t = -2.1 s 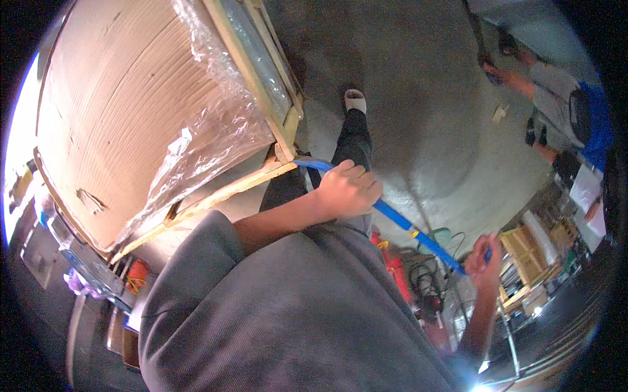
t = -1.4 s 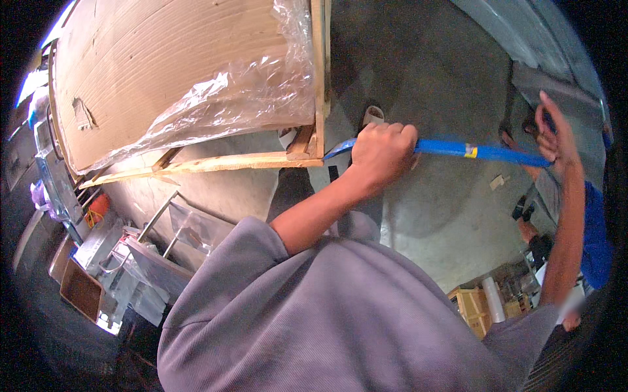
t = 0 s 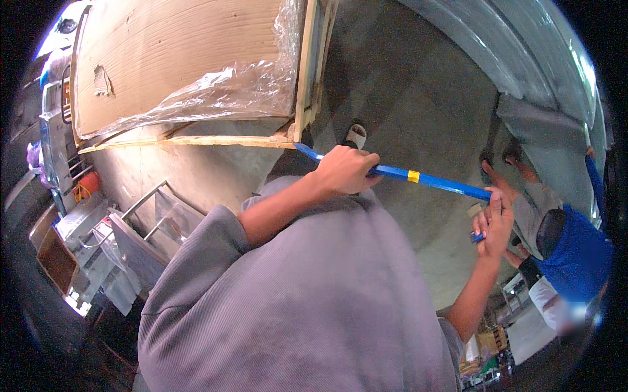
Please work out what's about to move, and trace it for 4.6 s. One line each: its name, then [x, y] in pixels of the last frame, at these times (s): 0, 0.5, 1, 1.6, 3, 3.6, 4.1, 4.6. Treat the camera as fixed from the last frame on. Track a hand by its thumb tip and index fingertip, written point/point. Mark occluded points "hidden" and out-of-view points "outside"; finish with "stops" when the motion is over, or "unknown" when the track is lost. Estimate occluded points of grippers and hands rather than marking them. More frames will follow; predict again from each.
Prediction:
blue crowbar with yellow label: [412, 176] [411, 149] [375, 231] [400, 79] [412, 97] [396, 76] [420, 111] [343, 174]
left hand: [376, 179]/[367, 169] [373, 163]/[361, 154] [345, 211]/[342, 197] [371, 115]/[360, 111] [378, 123]/[366, 118] [373, 100]/[364, 103] [390, 117]/[380, 120] [334, 121]/[330, 138]
right hand: [497, 193]/[487, 191] [533, 156]/[521, 150] [430, 278]/[424, 272] [465, 19]/[460, 28] [483, 49]/[477, 58] [440, 26]/[438, 36] [556, 77]/[555, 78] [444, 311]/[469, 285]

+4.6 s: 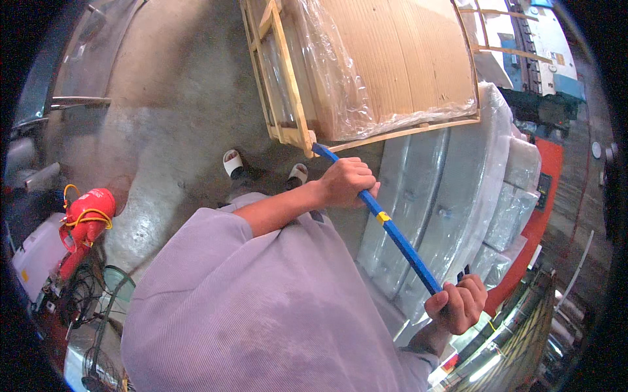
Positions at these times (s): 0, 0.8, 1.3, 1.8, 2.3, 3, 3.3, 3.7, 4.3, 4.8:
blue crowbar with yellow label: [383, 218] [367, 200] [414, 159] [407, 173] [386, 143] [348, 71] [365, 143] [268, 192] [241, 170] [247, 167]
left hand: [375, 188]/[361, 189] [365, 177]/[348, 181] [381, 155]/[374, 155] [378, 161]/[368, 161] [371, 139]/[364, 140] [358, 95]/[351, 101] [318, 154]/[305, 152] [218, 180]/[209, 191] [205, 150]/[193, 156] [211, 158]/[208, 155]
right hand: [446, 290]/[449, 286] [431, 293]/[442, 281] [504, 157]/[507, 168] [471, 203]/[476, 186] [465, 165]/[480, 135] outside [506, 114]/[507, 110] [371, 181]/[357, 173] [333, 175]/[317, 178] [334, 170]/[317, 171]

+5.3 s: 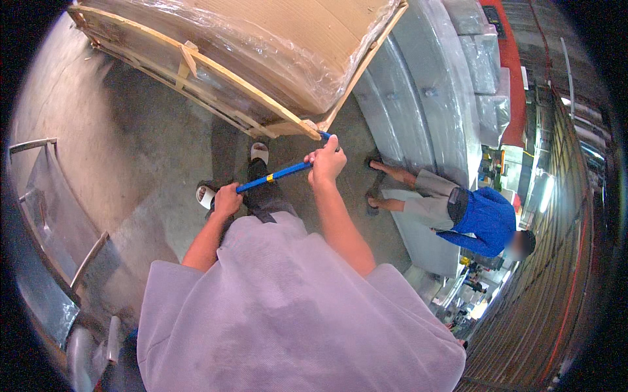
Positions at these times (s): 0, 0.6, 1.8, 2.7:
blue crowbar with yellow label: [270, 177] [281, 187] [313, 185] [396, 151]
left hand: [239, 194]/[237, 189] [252, 215]/[249, 212] [261, 119]/[267, 96] [297, 141]/[311, 107]
right hand: [333, 136]/[324, 145] [333, 127]/[328, 139] [318, 163]/[308, 172] [458, 186]/[431, 185]

